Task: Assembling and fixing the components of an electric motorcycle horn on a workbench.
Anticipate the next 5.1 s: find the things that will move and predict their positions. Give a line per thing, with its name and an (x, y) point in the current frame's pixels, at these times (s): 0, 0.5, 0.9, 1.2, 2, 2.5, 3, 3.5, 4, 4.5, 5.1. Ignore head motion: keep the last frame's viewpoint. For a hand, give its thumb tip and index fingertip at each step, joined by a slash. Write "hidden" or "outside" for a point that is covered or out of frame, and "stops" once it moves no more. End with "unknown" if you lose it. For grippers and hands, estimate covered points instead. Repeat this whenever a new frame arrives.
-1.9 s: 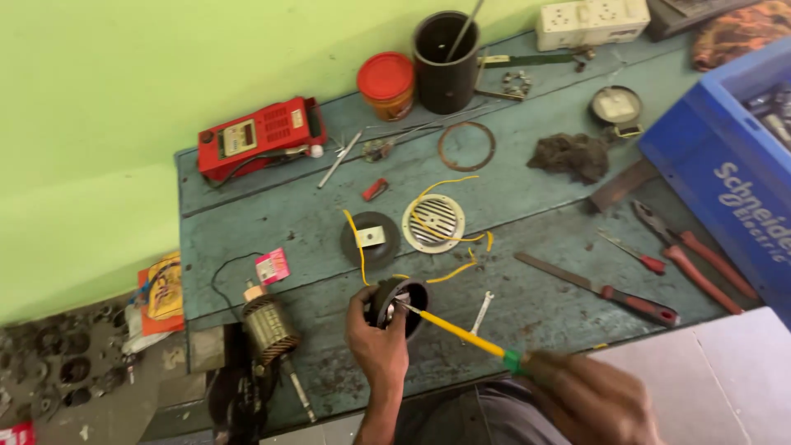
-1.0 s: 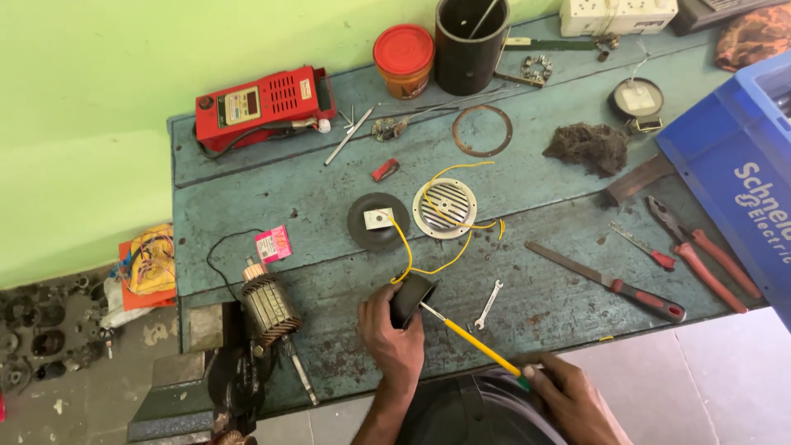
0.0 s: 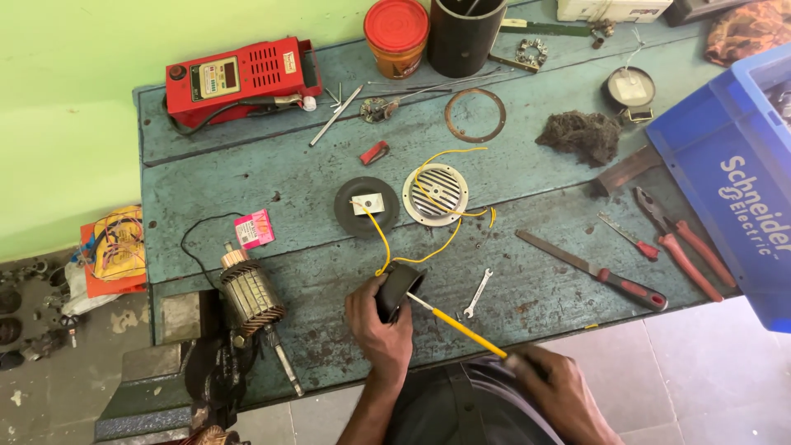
black horn housing with yellow wires: (398, 290) (400, 292) (391, 289) (390, 287) (395, 304) (390, 301) (379, 308) (386, 308) (395, 350) (401, 335) (416, 331)
yellow screwdriver with green handle: (475, 337) (479, 340) (500, 342) (495, 297) (540, 273) (547, 295) stops
small silver spanner: (478, 293) (478, 293) (478, 293) (478, 293) (478, 293) (478, 293) (467, 301) (454, 265) (432, 309) (447, 311) (458, 316)
left hand: (402, 297)/(383, 278) (403, 295)/(383, 277) (392, 285)/(368, 267) (390, 284)/(365, 263) (391, 309)/(366, 294) (384, 311)/(346, 284) (343, 334)/(322, 324) (379, 316)/(357, 302) (377, 358)/(373, 313) (377, 341)/(381, 316) (378, 324)/(399, 334)
right hand: (506, 374)/(517, 375) (504, 375)/(516, 360) (532, 376)/(527, 358) (513, 317)/(507, 299) (566, 303)/(564, 283) (495, 304)/(487, 283) (474, 301)/(463, 286) (459, 283)/(450, 274) (436, 322)/(424, 317) (432, 340)/(419, 311) (466, 322)/(463, 310)

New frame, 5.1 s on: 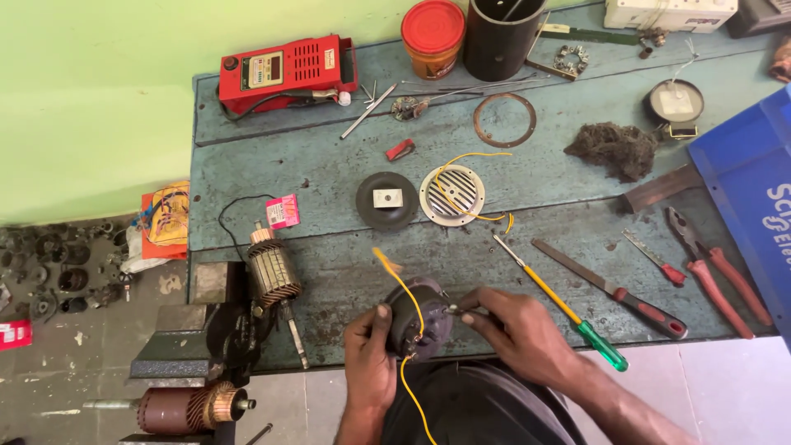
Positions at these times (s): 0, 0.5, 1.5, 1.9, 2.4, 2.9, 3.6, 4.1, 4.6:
black horn housing with yellow wires: (419, 319) (435, 328) (431, 319) (430, 314) (420, 306) (421, 304) (417, 309) (416, 301) (413, 299)
small silver spanner: (462, 310) (456, 322) (455, 318) (461, 311) (452, 305) (447, 308) stops
left hand: (384, 309)/(403, 321) (407, 310)/(429, 324) (419, 296)/(423, 315) (417, 288)/(428, 299) (408, 282)/(412, 303) (407, 279)/(415, 296) (403, 282)/(405, 309) (403, 281)/(407, 303) (400, 277)/(411, 287)
right hand: (468, 317)/(468, 305) (465, 326)/(455, 311) (468, 324)/(455, 305) (467, 314)/(465, 301) (449, 313)/(445, 299) (458, 309)/(450, 293) (445, 310)/(437, 290) (450, 305)/(447, 289) (446, 305)/(449, 295)

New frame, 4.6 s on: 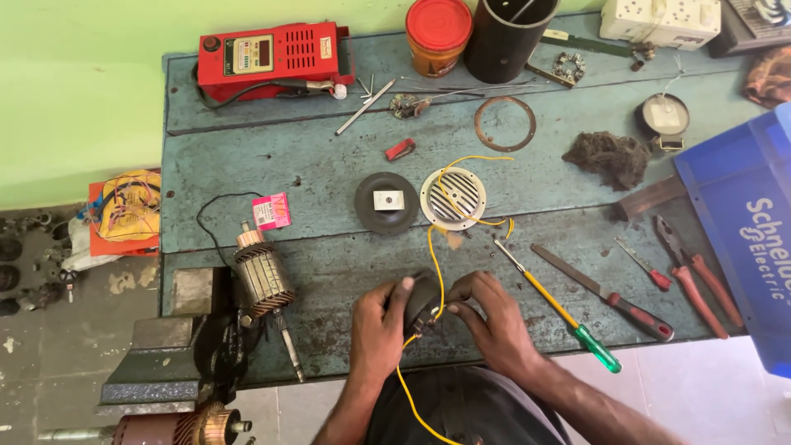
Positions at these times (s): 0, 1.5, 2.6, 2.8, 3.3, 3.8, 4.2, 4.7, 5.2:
black horn housing with yellow wires: (421, 303) (434, 307) (446, 315) (447, 315) (427, 334) (426, 360) (423, 366) (406, 356) (418, 338)
small silver spanner: (446, 305) hidden hidden hidden (515, 308) (448, 333) (429, 344) (406, 322) (387, 305)
left hand: (408, 280)/(416, 289) (404, 283)/(420, 283) (436, 292)/(433, 281) (436, 299)/(433, 285) (423, 343)/(415, 307) (429, 372)/(419, 324) (426, 384)/(419, 340) (420, 368)/(412, 330) (424, 334)/(408, 315)
right hand: (452, 308)/(455, 298) (450, 307)/(450, 267) (495, 318)/(448, 299) (500, 331)/(447, 302) (525, 319)/(524, 310) (455, 338)/(446, 325) (440, 354)/(426, 335) (418, 356)/(396, 323) (494, 316)/(511, 283)

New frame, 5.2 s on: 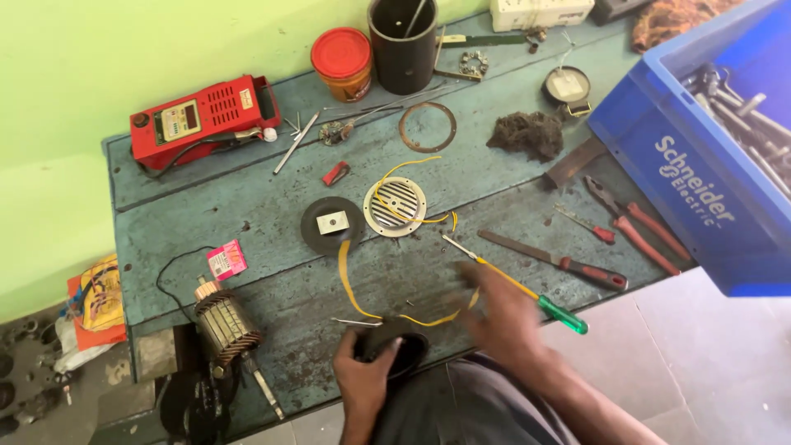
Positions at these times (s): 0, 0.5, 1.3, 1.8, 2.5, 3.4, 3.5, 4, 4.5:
black horn housing with yellow wires: (393, 347) (393, 339) (386, 329) (387, 330) (386, 325) (388, 325) (391, 327) (386, 338) (393, 334)
yellow screwdriver with green handle: (515, 284) (540, 294) (418, 368) (399, 374) (429, 377) (436, 378) (436, 380) (430, 375) (435, 382)
small silver spanner: (357, 321) (347, 308) (347, 303) (345, 306) (352, 306) (356, 298) (356, 294) (354, 300) (348, 303)
left hand: (397, 341)/(380, 326) (393, 328)/(380, 316) (391, 319)/(376, 313) (390, 314)/(373, 312) (393, 315)/(370, 311) (394, 316)/(372, 307) (393, 317)/(373, 306) (368, 312)/(375, 306) (356, 298)/(367, 319)
right hand: (449, 306)/(458, 272) (558, 338)/(553, 305) outside/(438, 382) outside/(421, 395) (466, 436)/(449, 384) (451, 414)/(447, 370) (447, 417)/(442, 370) (468, 432)/(447, 376) outside/(447, 381)

